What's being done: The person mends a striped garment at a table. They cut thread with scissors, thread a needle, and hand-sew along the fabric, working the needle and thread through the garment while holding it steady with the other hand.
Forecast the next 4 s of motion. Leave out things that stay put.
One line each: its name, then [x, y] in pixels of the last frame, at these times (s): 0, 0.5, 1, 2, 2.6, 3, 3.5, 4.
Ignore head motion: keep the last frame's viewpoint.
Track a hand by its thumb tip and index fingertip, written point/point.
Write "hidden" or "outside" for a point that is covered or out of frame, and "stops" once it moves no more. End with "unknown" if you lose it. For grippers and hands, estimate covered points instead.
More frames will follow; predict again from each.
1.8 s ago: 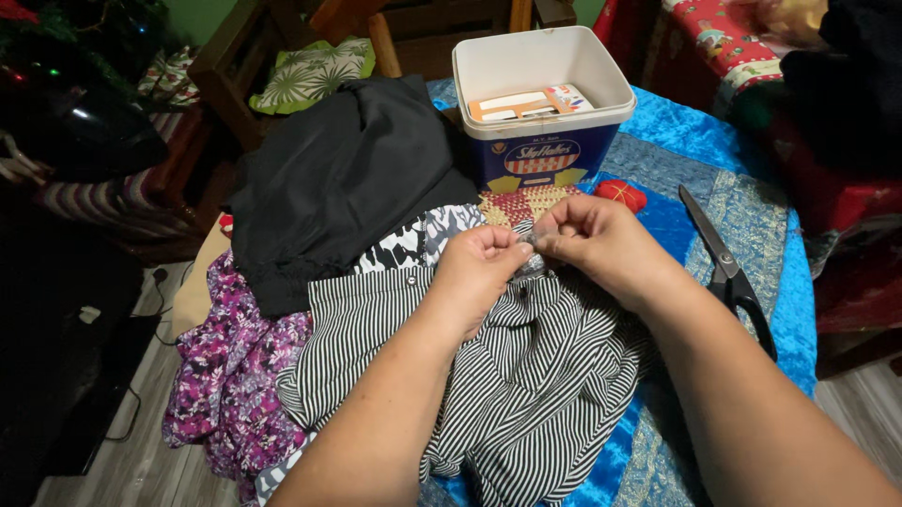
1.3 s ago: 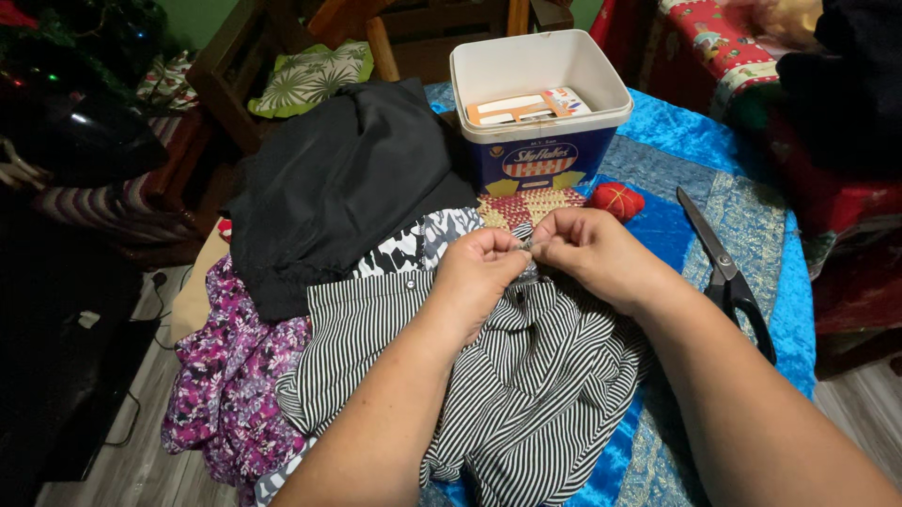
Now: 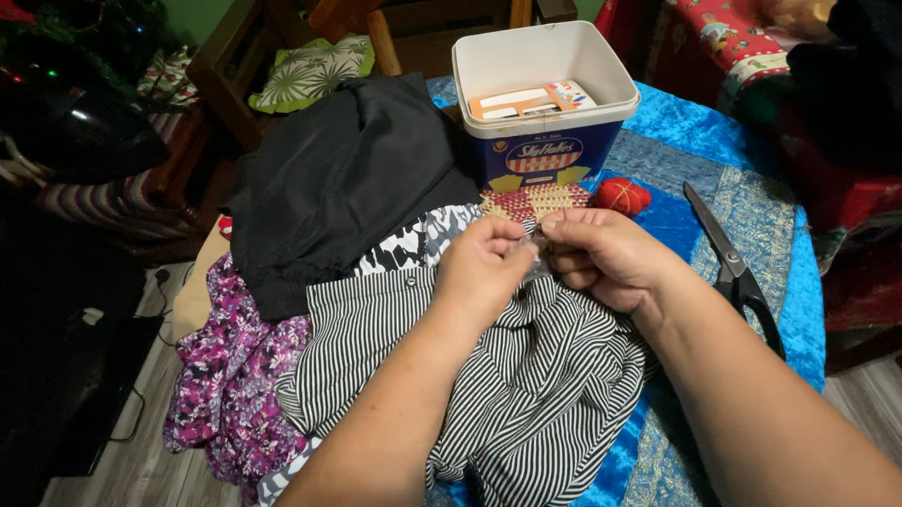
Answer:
left hand: [536, 246]/[528, 232] [529, 242]/[529, 229] [532, 246]/[528, 237] [496, 222]/[517, 240] [509, 233]/[526, 242] [522, 236]/[530, 229] [519, 237]/[523, 242] [507, 236]/[520, 238]
right hand: [548, 223]/[556, 236] [544, 228]/[548, 244] [543, 230]/[547, 244] [514, 250]/[508, 241] [524, 245]/[518, 250] [537, 232]/[531, 241] [537, 236]/[527, 221] [542, 232]/[534, 221]

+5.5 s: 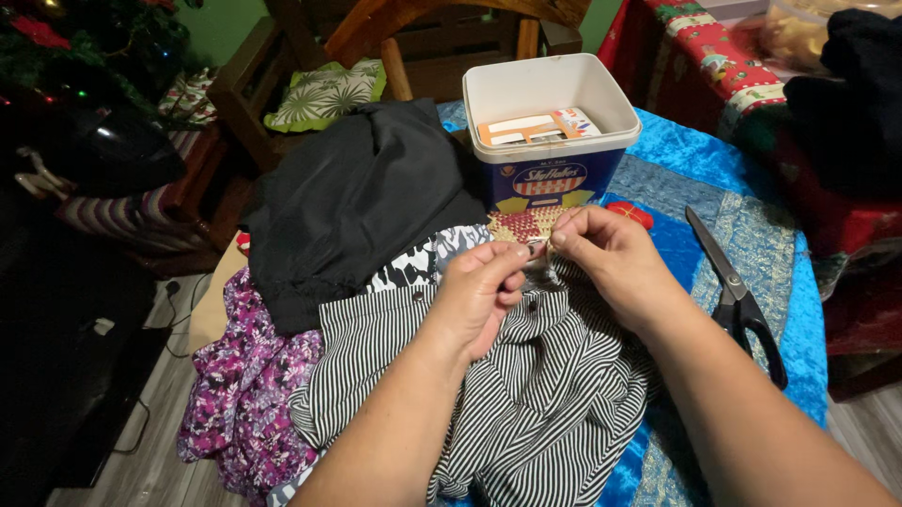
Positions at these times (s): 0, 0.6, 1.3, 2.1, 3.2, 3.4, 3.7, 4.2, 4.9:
left hand: [524, 253]/[527, 260] [533, 256]/[537, 265] [521, 249]/[528, 262] [522, 249]/[529, 261] [520, 247]/[532, 239] [523, 248]/[533, 245] [529, 253]/[537, 243] [536, 257]/[536, 245] [520, 244]/[528, 238]
right hand: [560, 236]/[560, 242] [580, 213]/[575, 223] [557, 238]/[560, 245] [558, 240]/[563, 248] [555, 252]/[552, 253] [551, 253]/[551, 254] [551, 246]/[551, 249] [551, 253]/[548, 253] [556, 252]/[551, 254]

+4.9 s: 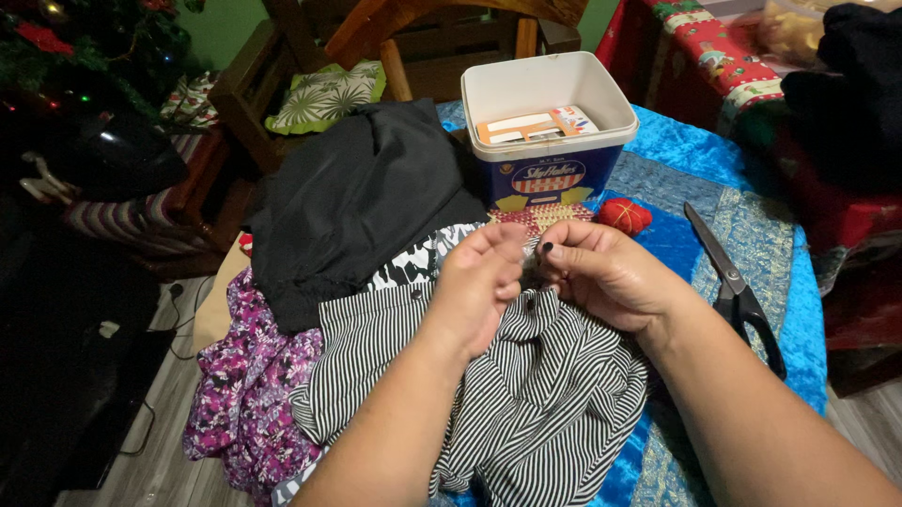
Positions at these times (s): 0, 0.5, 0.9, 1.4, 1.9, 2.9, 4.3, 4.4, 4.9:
small clear plastic bag: [531, 273] [531, 273] [529, 267] [528, 251] [537, 262] [542, 241] stops
small black button: [547, 248] [582, 221] [589, 217] hidden hidden hidden hidden hidden hidden
left hand: [517, 241]/[525, 235] [503, 244]/[493, 238] [501, 254]/[490, 257] [516, 238]/[511, 253] [536, 248]/[532, 250] [541, 243]/[535, 244] [528, 232]/[530, 215] [528, 254]/[532, 206] [522, 231]/[520, 231]
right hand: [552, 249]/[548, 251] [588, 228]/[586, 227] [588, 231]/[590, 223] [584, 238]/[583, 222] [551, 240]/[553, 244] [554, 237]/[552, 238] [557, 236]/[564, 244] [560, 235]/[567, 243] [545, 255]/[547, 247]

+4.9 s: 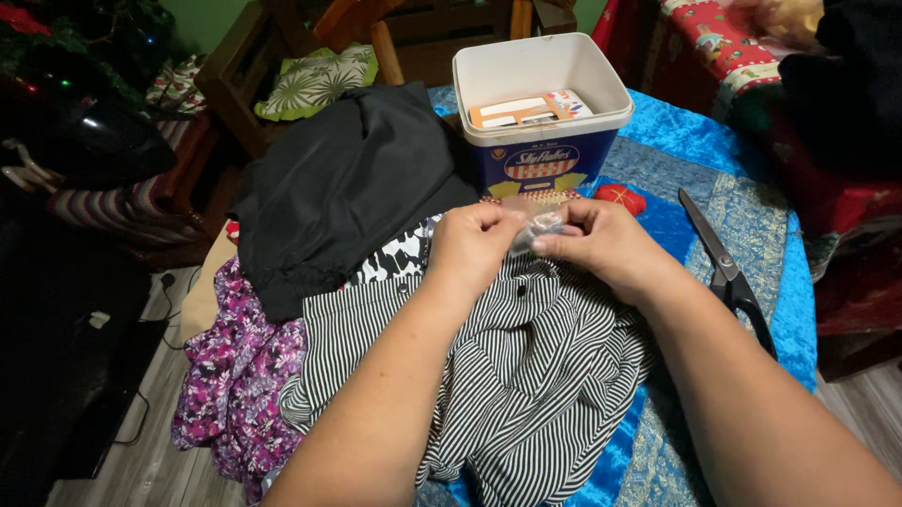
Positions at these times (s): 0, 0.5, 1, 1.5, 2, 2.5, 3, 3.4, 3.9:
left hand: [517, 219]/[516, 219] [514, 217]/[521, 227] [539, 232]/[540, 234] [524, 218]/[522, 218] [539, 224]/[537, 229] [530, 232]/[521, 234] [533, 225]/[535, 231] [536, 240]/[529, 243] [492, 227]/[498, 208]
right hand: [541, 243]/[542, 235] [544, 251]/[549, 245] [554, 259]/[550, 251] [562, 212]/[569, 215] [549, 221]/[549, 227] [553, 222]/[550, 231] [540, 233]/[548, 241] stops

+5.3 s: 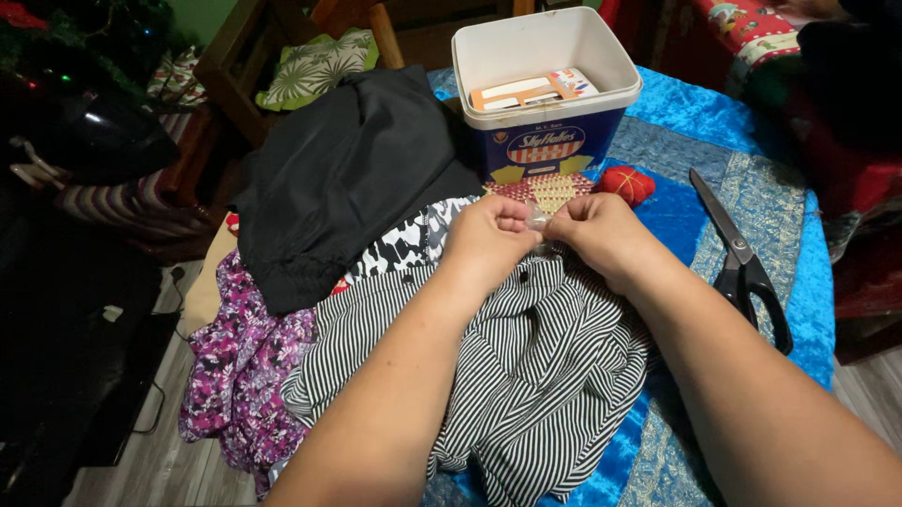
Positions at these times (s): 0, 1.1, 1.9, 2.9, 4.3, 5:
small clear plastic bag: [538, 221] [541, 223] [545, 219] [545, 208] [538, 97] [538, 97]
left hand: [539, 235]/[530, 214] [535, 236]/[531, 215] [536, 230]/[538, 214] [542, 198]/[536, 191] [544, 269]/[558, 216] [507, 227]/[509, 205]
right hand: [544, 223]/[551, 237] [551, 228]/[559, 238] [546, 231]/[561, 236] [565, 199]/[564, 211] [550, 251]/[519, 218] [569, 217]/[563, 217]

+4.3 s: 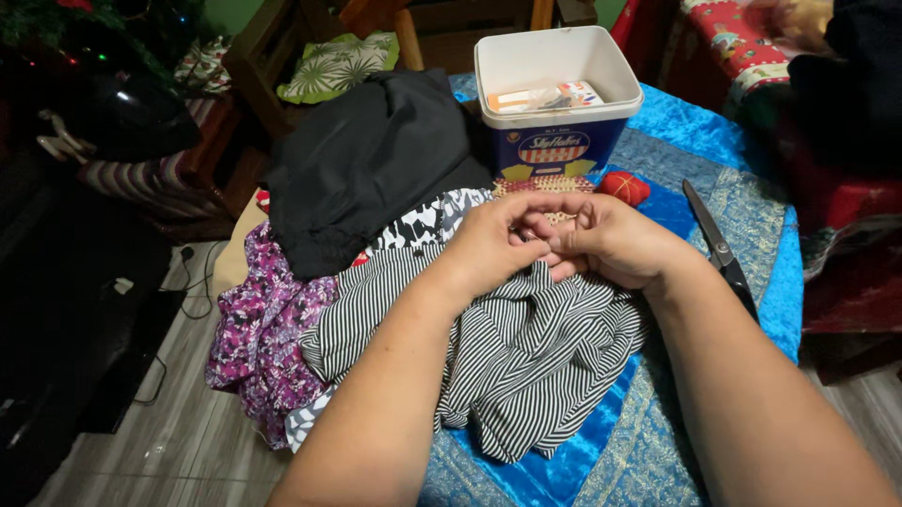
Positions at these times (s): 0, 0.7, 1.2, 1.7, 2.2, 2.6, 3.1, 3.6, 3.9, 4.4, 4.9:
small black button: hidden hidden [527, 217] [523, 216] [519, 215] [520, 213] [533, 202] [556, 193] [554, 195] [582, 172] hidden
left hand: [546, 250]/[561, 204] [516, 213]/[518, 194] [518, 216]/[514, 207] [498, 270]/[502, 248] [505, 268]/[489, 274] [501, 233]/[491, 244] [513, 232]/[503, 238] [477, 224]/[476, 229] [534, 255]/[521, 266] [538, 241]/[544, 232] [524, 227]/[529, 231]
right hand: [552, 234]/[526, 206] [571, 208]/[566, 208] [535, 219]/[535, 220] [532, 221]/[535, 223] [523, 214]/[527, 221] [526, 214]/[529, 219] [539, 201]/[541, 204] [560, 192]/[562, 196] [558, 193]/[561, 197] [588, 172]/[589, 174] [571, 204]/[568, 205]

